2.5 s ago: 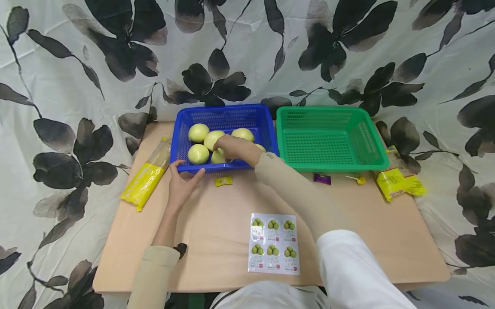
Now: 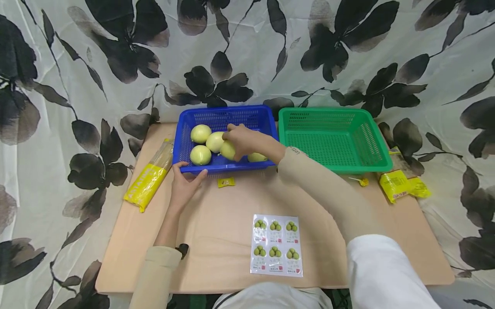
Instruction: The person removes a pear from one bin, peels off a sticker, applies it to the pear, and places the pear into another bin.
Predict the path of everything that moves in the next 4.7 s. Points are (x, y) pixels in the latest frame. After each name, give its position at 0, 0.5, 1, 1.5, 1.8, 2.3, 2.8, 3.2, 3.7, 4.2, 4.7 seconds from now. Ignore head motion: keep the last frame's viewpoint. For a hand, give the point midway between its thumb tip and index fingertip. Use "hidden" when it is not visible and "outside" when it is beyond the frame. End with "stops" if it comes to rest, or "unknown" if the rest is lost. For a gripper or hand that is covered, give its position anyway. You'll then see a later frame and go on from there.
yellow-green pear: (230, 150) (258, 158) (277, 184) (277, 187) stops
left hand: (193, 167) (195, 166) (195, 166) (196, 166) (195, 166) (195, 165) (200, 172) (254, 211) (257, 218) (260, 217) (261, 221)
right hand: (227, 151) (254, 161) (273, 186) (275, 188) (277, 188) (278, 188) (282, 190) (266, 219) (266, 223) (268, 222) (269, 225)

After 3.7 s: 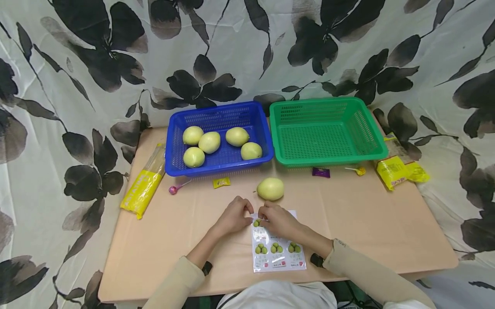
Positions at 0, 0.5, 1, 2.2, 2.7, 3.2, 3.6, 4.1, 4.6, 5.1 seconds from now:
white pear-picture sticker: (259, 229) (260, 230) (261, 229) (271, 184) stops
left hand: (250, 219) (253, 218) (255, 223) (257, 220) (266, 190) stops
right hand: (259, 224) (261, 223) (262, 227) (279, 186) (278, 187) (279, 188) (279, 188) (282, 188) (282, 190) (283, 194)

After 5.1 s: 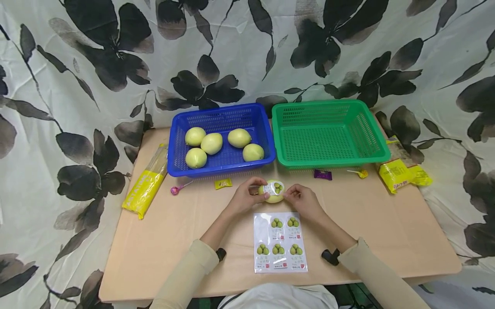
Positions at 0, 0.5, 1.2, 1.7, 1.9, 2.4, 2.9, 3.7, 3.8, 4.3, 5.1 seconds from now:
yellow-green pear: (272, 191) (271, 191) (272, 193) (272, 193) (273, 190) (285, 170) (301, 146) (294, 148) (294, 149) (293, 152) (297, 153)
white pear-picture sticker: (274, 188) (274, 189) (273, 191) (273, 191) (274, 188) (287, 168) (301, 141) (293, 144) (294, 145) (293, 147) (298, 149)
left hand: (266, 191) (267, 192) (267, 194) (266, 192) (262, 183) (266, 164) (288, 163) stops
right hand: (285, 195) (274, 190) (272, 194) (272, 195) (274, 193) (288, 173) (303, 145) (298, 148) stops

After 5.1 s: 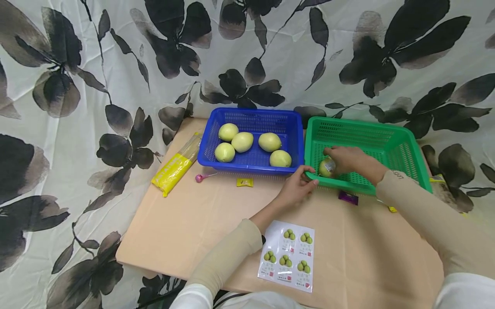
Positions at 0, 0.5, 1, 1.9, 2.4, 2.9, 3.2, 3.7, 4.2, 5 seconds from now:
yellow-green pear: (280, 159) (280, 159) (280, 159) (281, 159) (280, 159) (278, 159) (275, 159) (271, 158) (273, 152) (292, 189)
left hand: (317, 178) (317, 177) (297, 172) (226, 166) stops
right hand: (328, 166) (330, 165) (325, 154) (276, 157) (275, 159) (275, 159) (272, 159) (270, 161) (273, 152) (293, 191)

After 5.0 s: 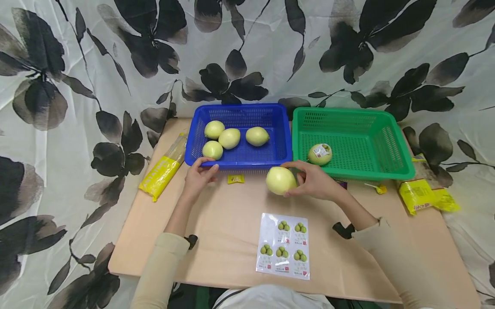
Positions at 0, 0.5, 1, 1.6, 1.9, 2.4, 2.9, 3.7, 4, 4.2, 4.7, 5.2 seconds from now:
yellow-green pear: (281, 180) (291, 199) (289, 201) stops
left hand: (213, 163) (214, 163) (214, 163) (214, 163) (214, 163) (212, 168) (265, 217) (266, 221) (267, 224) (266, 226) stops
right hand: (282, 182) (291, 200) (289, 202) (290, 203) (291, 204) (298, 201) (283, 231) (281, 230) (282, 232) stops

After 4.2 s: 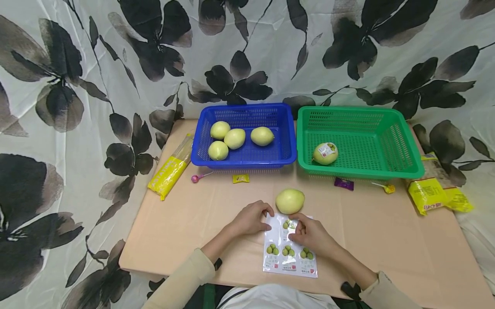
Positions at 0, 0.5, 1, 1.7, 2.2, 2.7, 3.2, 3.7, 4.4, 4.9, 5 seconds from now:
white pear-picture sticker: (288, 231) (289, 233) (289, 234) (294, 231) (299, 214) (292, 198) (292, 198) stops
left hand: (271, 225) (271, 227) (271, 229) (271, 228) (271, 228) (272, 227) (282, 204) (284, 203) (285, 198) stops
right hand: (288, 230) (287, 231) (289, 232) (302, 230) (307, 212) (300, 199) stops

